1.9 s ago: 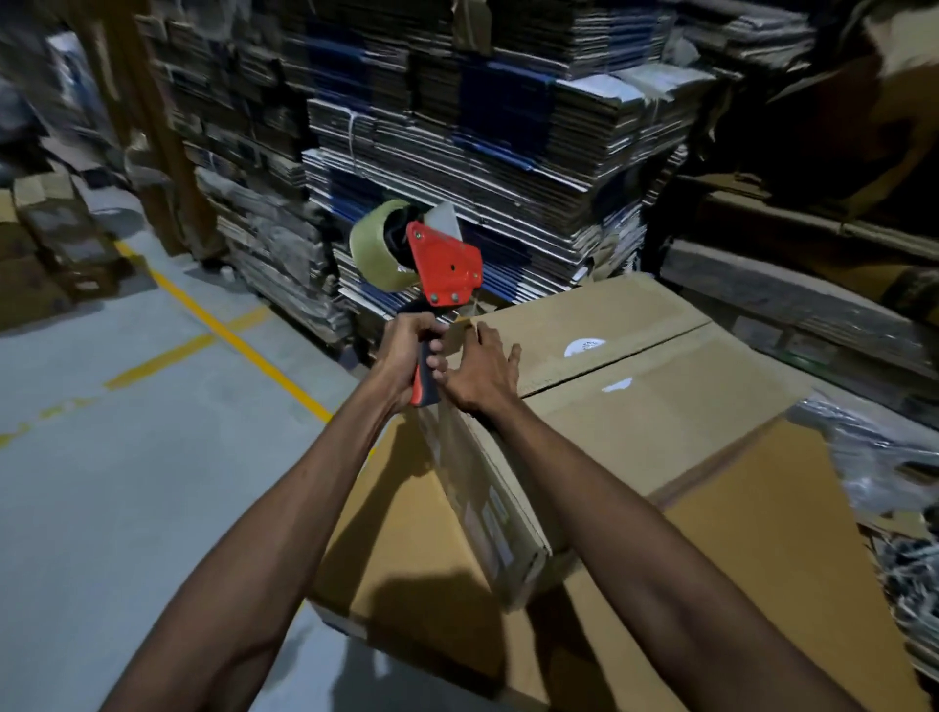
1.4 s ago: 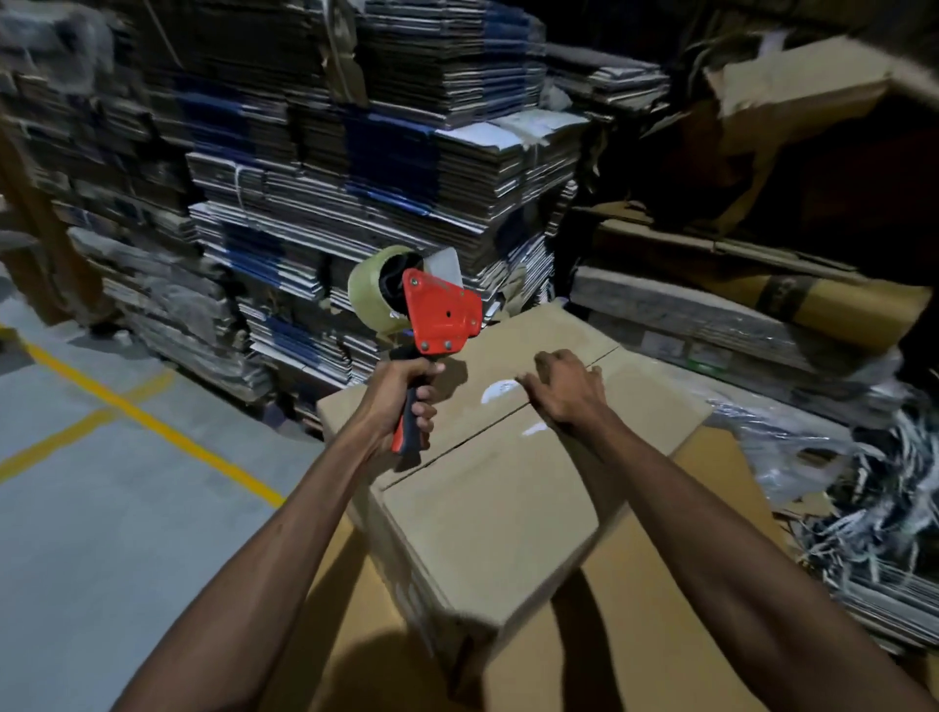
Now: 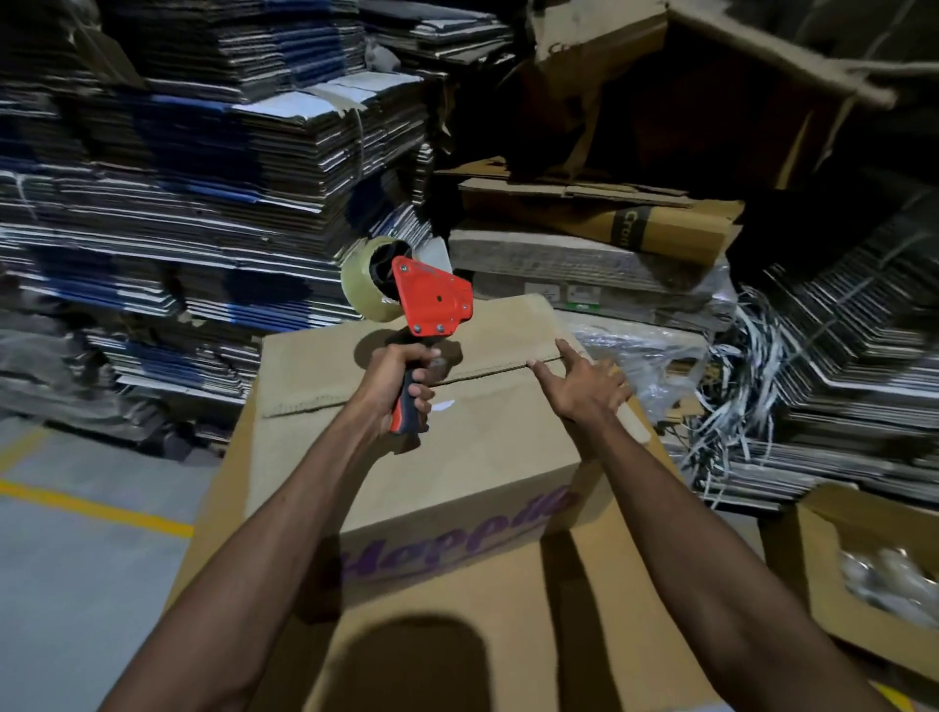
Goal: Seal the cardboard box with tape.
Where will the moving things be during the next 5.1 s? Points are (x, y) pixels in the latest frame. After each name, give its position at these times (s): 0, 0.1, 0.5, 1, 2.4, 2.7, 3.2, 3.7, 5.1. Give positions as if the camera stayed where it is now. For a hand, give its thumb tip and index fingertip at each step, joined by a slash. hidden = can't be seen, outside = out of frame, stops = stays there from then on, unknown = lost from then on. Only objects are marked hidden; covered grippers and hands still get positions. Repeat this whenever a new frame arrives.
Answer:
red tape dispenser with clear tape roll: (415, 310) (424, 315) (438, 330) (452, 302) (450, 266) (468, 258) (492, 262) (501, 254) (508, 342)
cardboard box with purple Happilo logo: (440, 448) (440, 453) (427, 458) (455, 456) (459, 448) stops
left hand: (439, 357)/(420, 367) (445, 365)/(432, 373) (455, 382)/(446, 388) (477, 345)/(458, 362) (480, 317)/(467, 327) (484, 317)/(465, 324) (491, 323)/(474, 325) (497, 316)/(479, 318) (482, 377)/(462, 380)
right hand: (529, 361)/(561, 345) (537, 369)/(570, 353) (542, 380)/(574, 357) (546, 368)/(568, 344) (581, 316)/(552, 325) (553, 278)/(506, 330) (557, 296)/(538, 303) (553, 287)/(546, 293) (602, 324)/(616, 340)

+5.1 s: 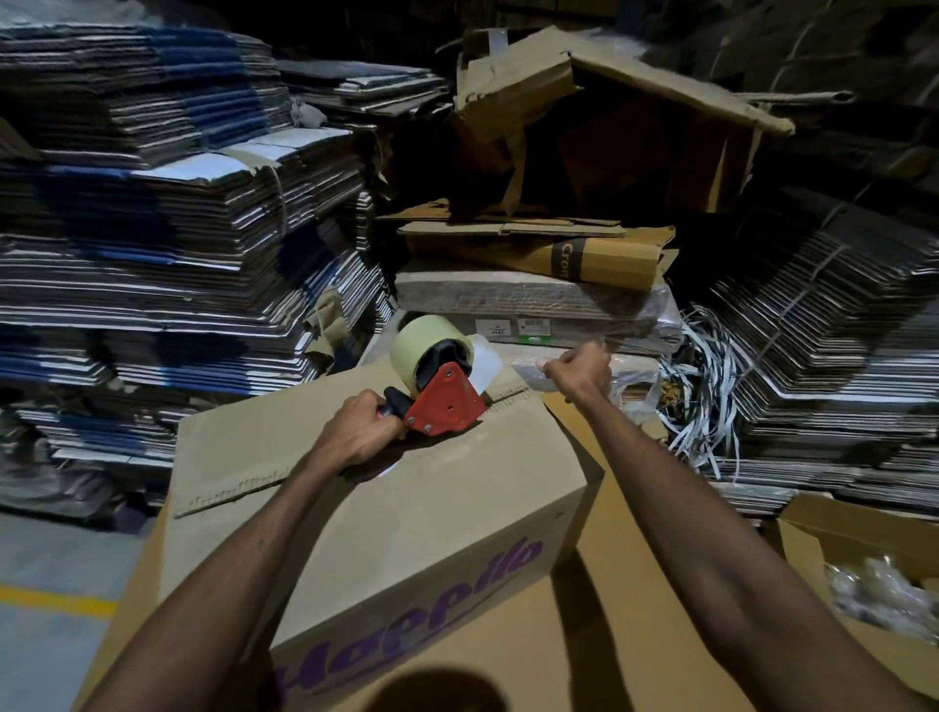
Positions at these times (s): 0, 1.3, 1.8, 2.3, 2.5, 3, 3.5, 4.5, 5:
red tape dispenser with clear tape roll: (431, 391) (437, 397) (437, 396) (438, 398) (438, 396) (441, 397) (441, 395) (321, 442) (323, 440)
left hand: (405, 431)/(386, 435) (409, 433)/(390, 436) (407, 429)/(386, 431) (406, 432)/(382, 436) (404, 433)/(387, 438) (403, 433)/(388, 432) (397, 433)/(385, 427) (264, 480)/(250, 487) (269, 478)/(249, 487)
right hand: (535, 361)/(551, 376) (534, 386)/(551, 397) (530, 383)/(536, 393) (495, 406)/(500, 405) (499, 396)/(505, 399) (503, 398)/(504, 402) (489, 407)/(499, 411) (469, 409)/(484, 408) (444, 426)/(439, 431)

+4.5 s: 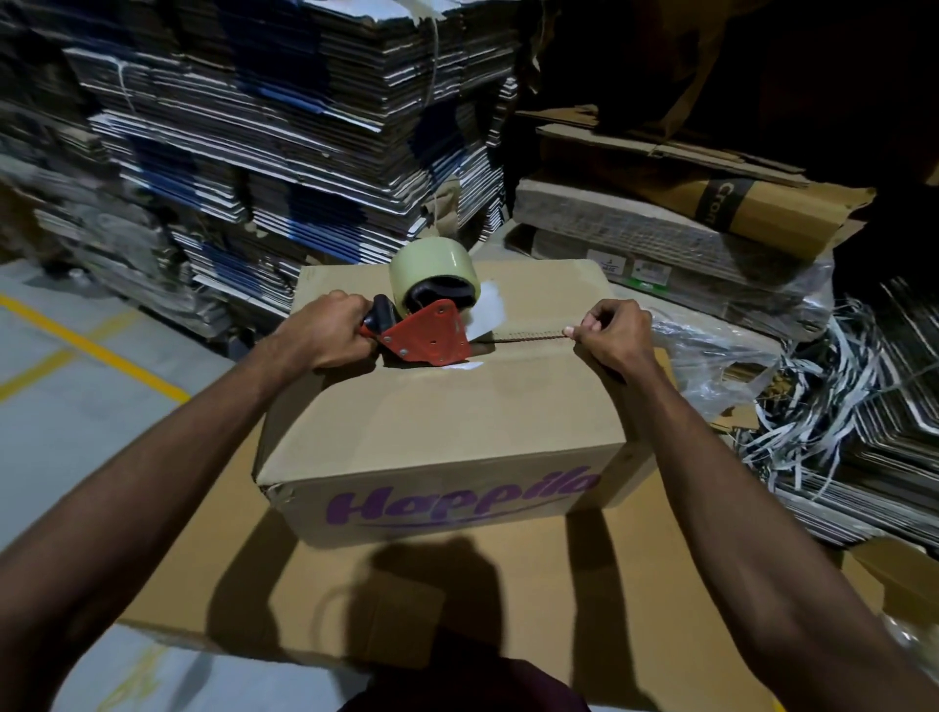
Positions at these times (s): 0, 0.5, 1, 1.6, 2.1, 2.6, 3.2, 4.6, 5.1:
red tape dispenser with clear tape roll: (424, 319) (426, 317) (430, 317) (427, 320) (346, 321) (244, 318) (237, 322) (257, 408) (237, 427)
cardboard box with purple Happilo logo: (462, 396) (462, 396) (462, 396) (462, 396) (462, 396) (462, 396) (462, 396) (483, 396) (460, 397)
left hand: (368, 337)/(357, 338) (373, 336)/(356, 338) (376, 336)/(360, 336) (374, 337)/(361, 335) (305, 334)/(293, 329) (209, 343)/(189, 341) (213, 344)/(193, 340) (240, 473)/(210, 470) (216, 493)/(200, 485)
right hand: (569, 330)/(585, 334) (540, 339)/(534, 342) (558, 341)/(548, 342) (482, 338)/(490, 329) (454, 346)/(465, 349) (447, 339)/(451, 343) (219, 407)/(330, 349) (359, 463)/(383, 370) (361, 465)/(386, 365)

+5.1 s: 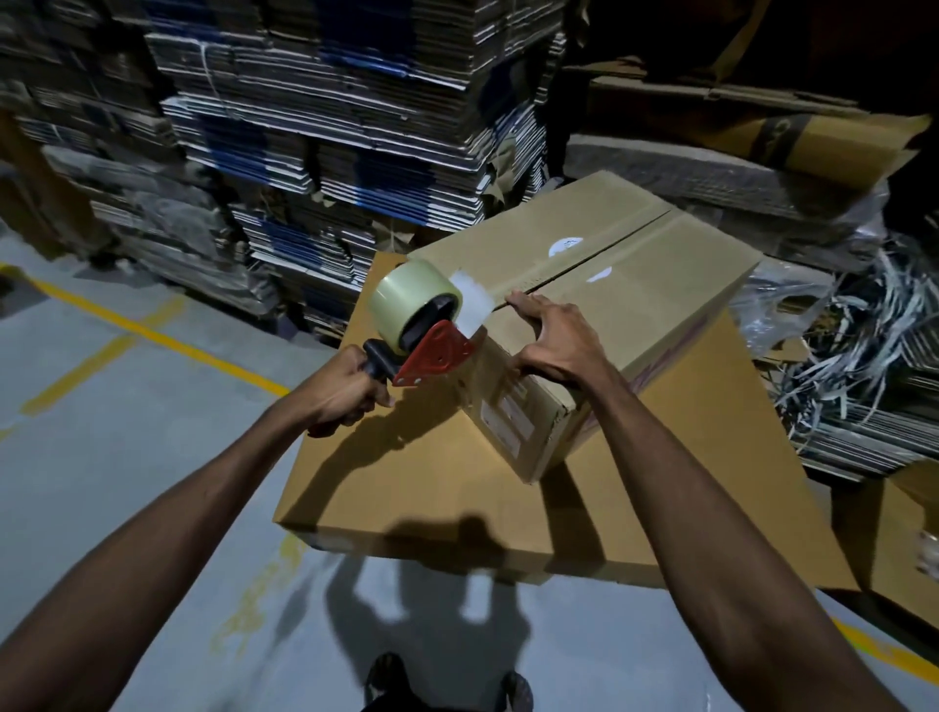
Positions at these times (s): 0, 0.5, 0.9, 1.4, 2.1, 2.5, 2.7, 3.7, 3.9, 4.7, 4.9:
red tape dispenser with clear tape roll: (418, 336) (427, 348) (438, 358) (436, 357) (429, 365) (389, 371) (386, 370) (399, 373) stops
cardboard box with purple Happilo logo: (584, 311) (550, 311) (550, 311) (550, 311) (550, 311) (555, 314) (556, 312) (585, 323) (599, 325) (590, 321) (583, 320)
left hand: (388, 400)/(381, 390) (403, 404)/(407, 399) (396, 388)/(388, 388) (396, 397)/(392, 398) (396, 408)/(396, 415) (372, 406)/(355, 422) (387, 394)/(377, 406) (451, 299)/(459, 299) (458, 292)/(459, 271) (549, 266)/(543, 269) (606, 262)/(598, 266)
right hand: (508, 370)/(511, 291) (406, 294)/(480, 275) (420, 357)/(473, 329) (415, 351)/(466, 326) (403, 364)/(472, 326) (482, 372)/(477, 322) (510, 375)/(486, 320) (452, 327)/(460, 279) (474, 311)/(462, 280) (628, 259)/(626, 269) (617, 264)/(620, 271)

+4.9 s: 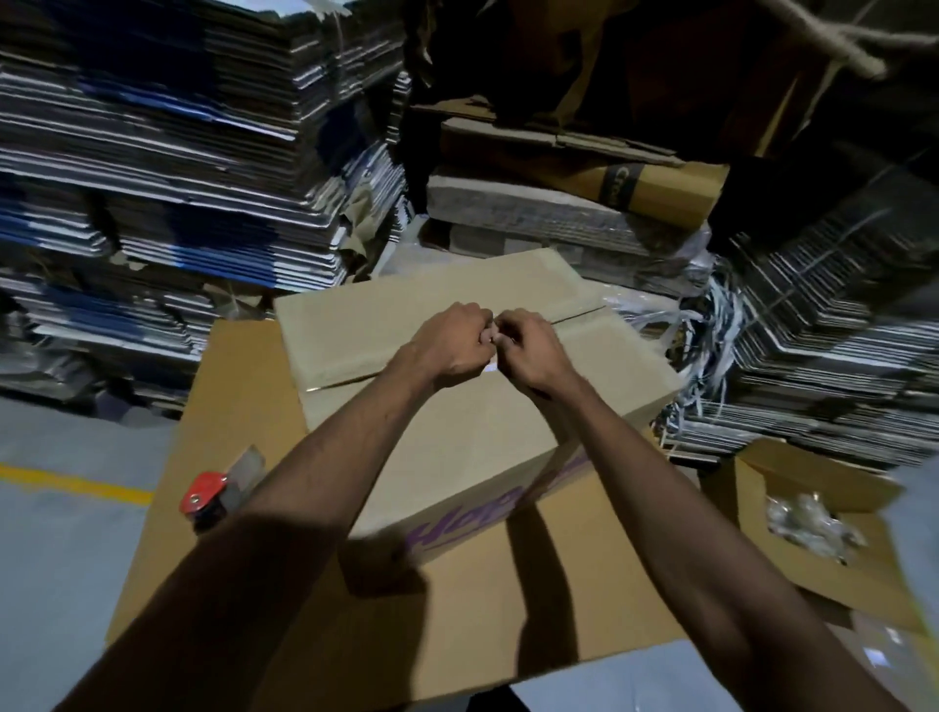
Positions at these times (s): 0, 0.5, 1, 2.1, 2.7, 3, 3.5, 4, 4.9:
red tape dispenser with clear tape roll: (217, 499) (217, 499) (217, 499) (217, 499) (217, 499) (217, 499) (217, 499) (250, 526) (184, 432)
cardboard box with purple Happilo logo: (472, 404) (472, 404) (472, 404) (472, 404) (493, 390) (490, 383) (527, 430) (531, 439) (510, 420)
left hand: (484, 339)/(477, 343) (557, 325)/(543, 324) (563, 325)/(547, 327) (535, 346)/(538, 332) (323, 380)/(273, 371) (320, 373)/(319, 363) (360, 344)/(367, 333) (275, 447)/(278, 445) (217, 469)/(226, 477)
right hand: (496, 337)/(500, 345) (605, 310)/(606, 326) (599, 310)/(595, 321) (581, 313)/(587, 294) (323, 351)/(321, 309) (321, 313)/(332, 280) (403, 306)/(427, 283) (277, 472)/(266, 414) (255, 459)/(273, 443)

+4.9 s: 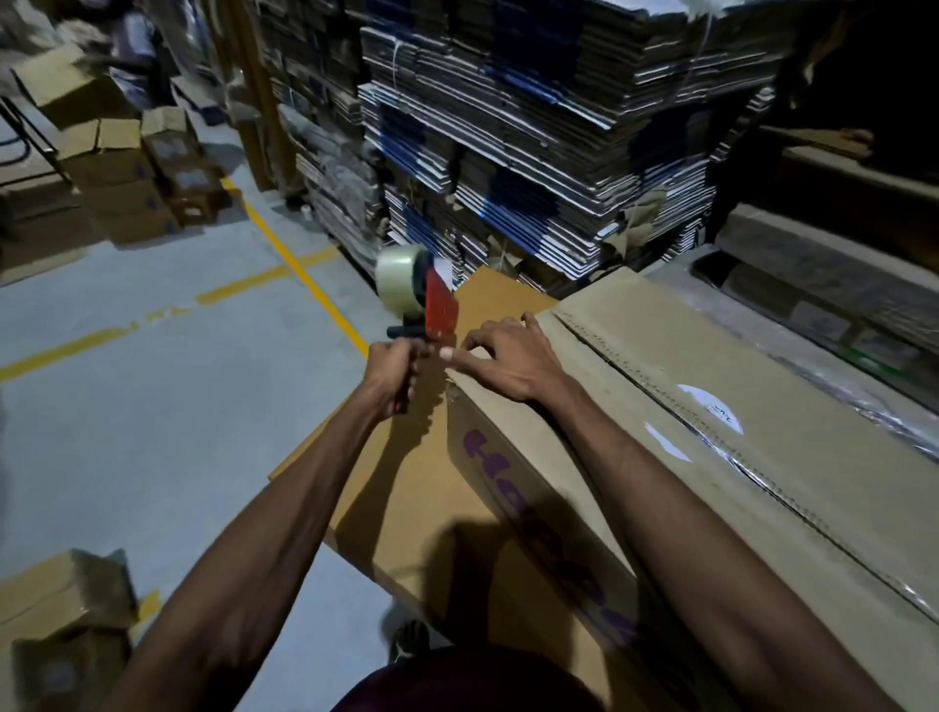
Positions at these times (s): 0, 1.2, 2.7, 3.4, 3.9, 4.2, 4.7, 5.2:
red tape dispenser with clear tape roll: (417, 311) (600, 191) (558, 228) (580, 239) (575, 249) (571, 247) (571, 249) (548, 268)
left hand: (422, 350)/(423, 359) (596, 267)/(576, 270) (518, 301)/(516, 301) (541, 307)/(540, 313) (531, 307)/(535, 317) (529, 305)/(534, 312) (531, 305)/(536, 317) (498, 326)/(501, 326)
right hand: (443, 350)/(462, 354) (659, 295)/(646, 298) (638, 234)/(649, 245) (633, 258)/(655, 263) (632, 275)/(641, 283) (628, 253)/(643, 279) (597, 274)/(626, 294) (599, 270)/(637, 290)

